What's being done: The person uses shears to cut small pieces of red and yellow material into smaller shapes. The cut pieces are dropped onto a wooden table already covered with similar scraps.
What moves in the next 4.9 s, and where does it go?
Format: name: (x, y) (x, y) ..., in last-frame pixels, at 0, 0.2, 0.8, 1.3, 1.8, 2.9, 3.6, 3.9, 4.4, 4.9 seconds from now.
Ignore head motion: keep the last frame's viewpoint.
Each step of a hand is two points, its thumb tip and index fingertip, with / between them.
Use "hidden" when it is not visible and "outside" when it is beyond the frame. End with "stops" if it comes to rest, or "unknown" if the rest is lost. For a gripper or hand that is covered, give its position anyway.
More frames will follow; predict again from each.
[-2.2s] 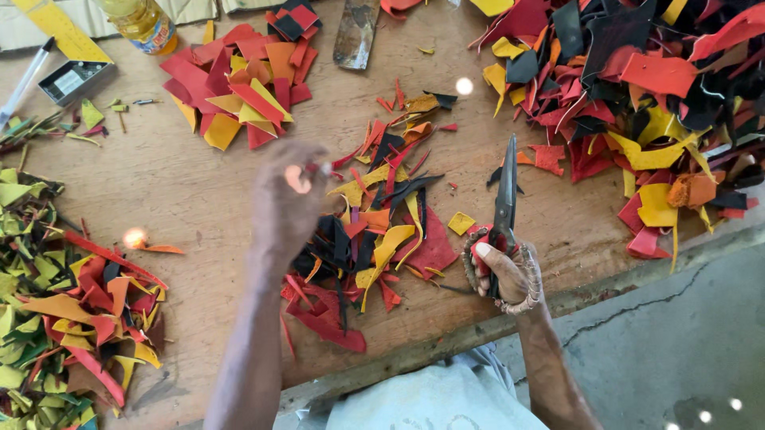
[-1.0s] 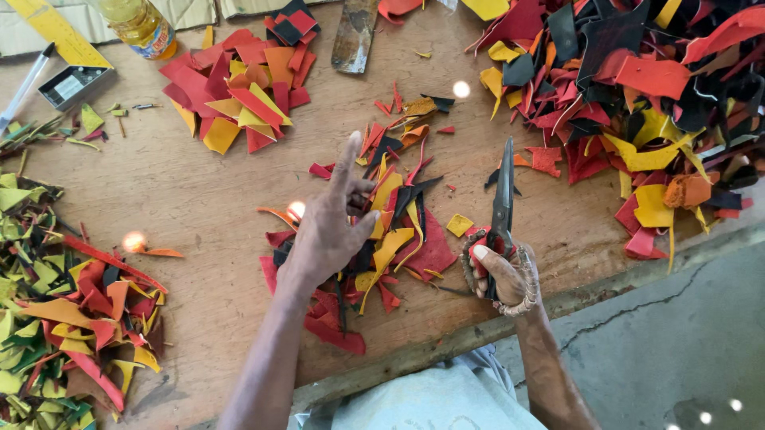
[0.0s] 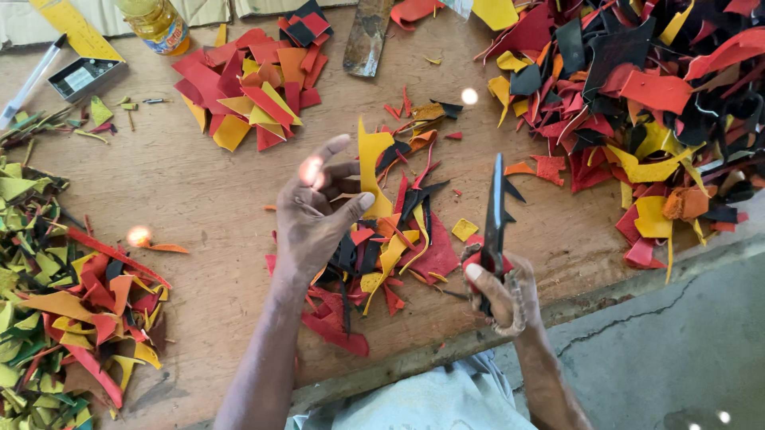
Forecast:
large metal shears: (494, 248) (471, 254) (416, 259) (413, 249) (412, 248) (412, 243) (409, 240) (412, 232) (408, 232) (407, 238)
broad yellow scrap: (372, 173) (369, 168) (371, 154) (371, 153) (376, 153) (385, 170) (387, 177) (393, 187) (393, 198) (391, 220)
left hand: (370, 200)/(345, 142) (360, 198)/(334, 144) (367, 200)/(359, 166) (369, 197)/(355, 158) (370, 196)/(361, 167) (378, 209)/(373, 181) (381, 211)/(373, 172) (386, 220)/(378, 179) (387, 225)/(381, 175) (380, 197)/(379, 185)
right hand: (469, 267)/(470, 274) (453, 279)/(452, 277) (397, 294)/(408, 281) (404, 278)/(408, 275) (403, 273)/(410, 280) (398, 266)/(403, 274) (395, 265)/(400, 273) (395, 256)/(401, 263) (394, 262)/(401, 271) (392, 262)/(394, 265)

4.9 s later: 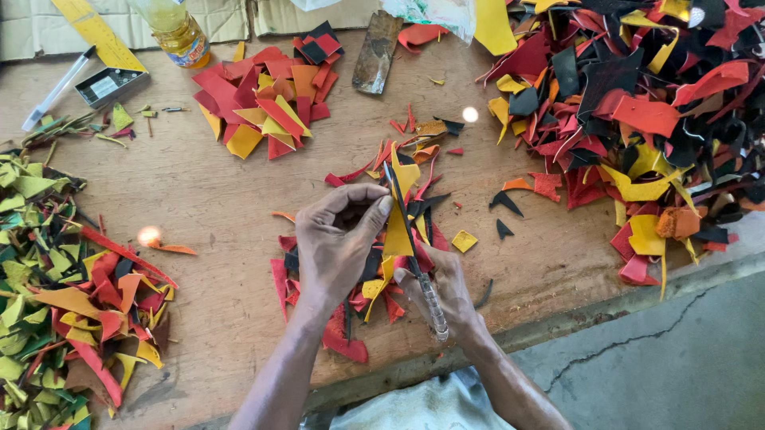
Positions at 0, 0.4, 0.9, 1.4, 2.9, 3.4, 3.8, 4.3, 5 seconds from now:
large metal shears: (412, 245) (413, 247) (419, 240) (494, 240) (491, 240) stops
broad yellow scrap: (397, 227) (399, 233) (394, 263) (386, 297) (386, 225) (377, 221) (277, 128) stops
small pointed yellow offcut: hidden hidden (389, 137) (389, 137) (389, 137) (389, 137) (389, 137) (409, 168) (391, 289)
left hand: (387, 203)/(387, 192) (390, 201)/(392, 201) (386, 207)/(380, 203) (381, 303)/(388, 277) (380, 229)/(377, 199) (381, 226)/(376, 194) (353, 156)/(356, 134) (394, 168)/(405, 156) (384, 290)/(394, 274)
right hand: (398, 268)/(400, 271) (403, 268)/(404, 272) (404, 269)/(409, 279) (475, 251)/(473, 263) (475, 253)/(471, 267) stops

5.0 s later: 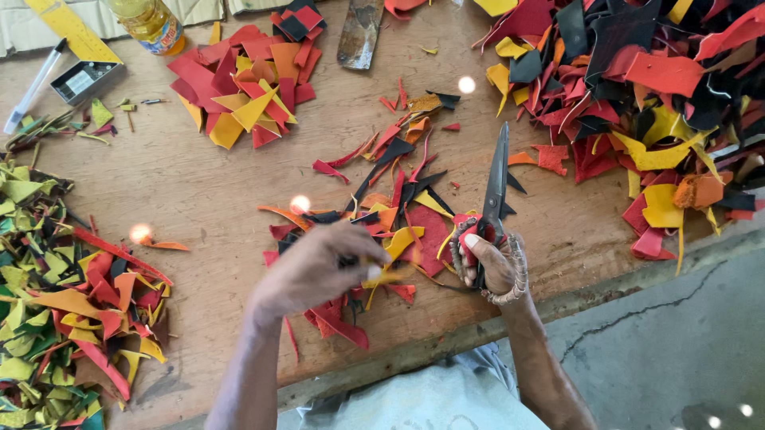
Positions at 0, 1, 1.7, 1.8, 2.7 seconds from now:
long yellow scrap with thin tail: (400, 242) (386, 249) (311, 218) (316, 215) (317, 214)
orange scrap: (385, 217) (385, 217) (386, 234) (395, 249) (358, 268)
left hand: (376, 276)/(386, 259) (386, 253)/(373, 208) (393, 247)/(374, 197) (381, 235)/(370, 214) (342, 287)/(332, 246)

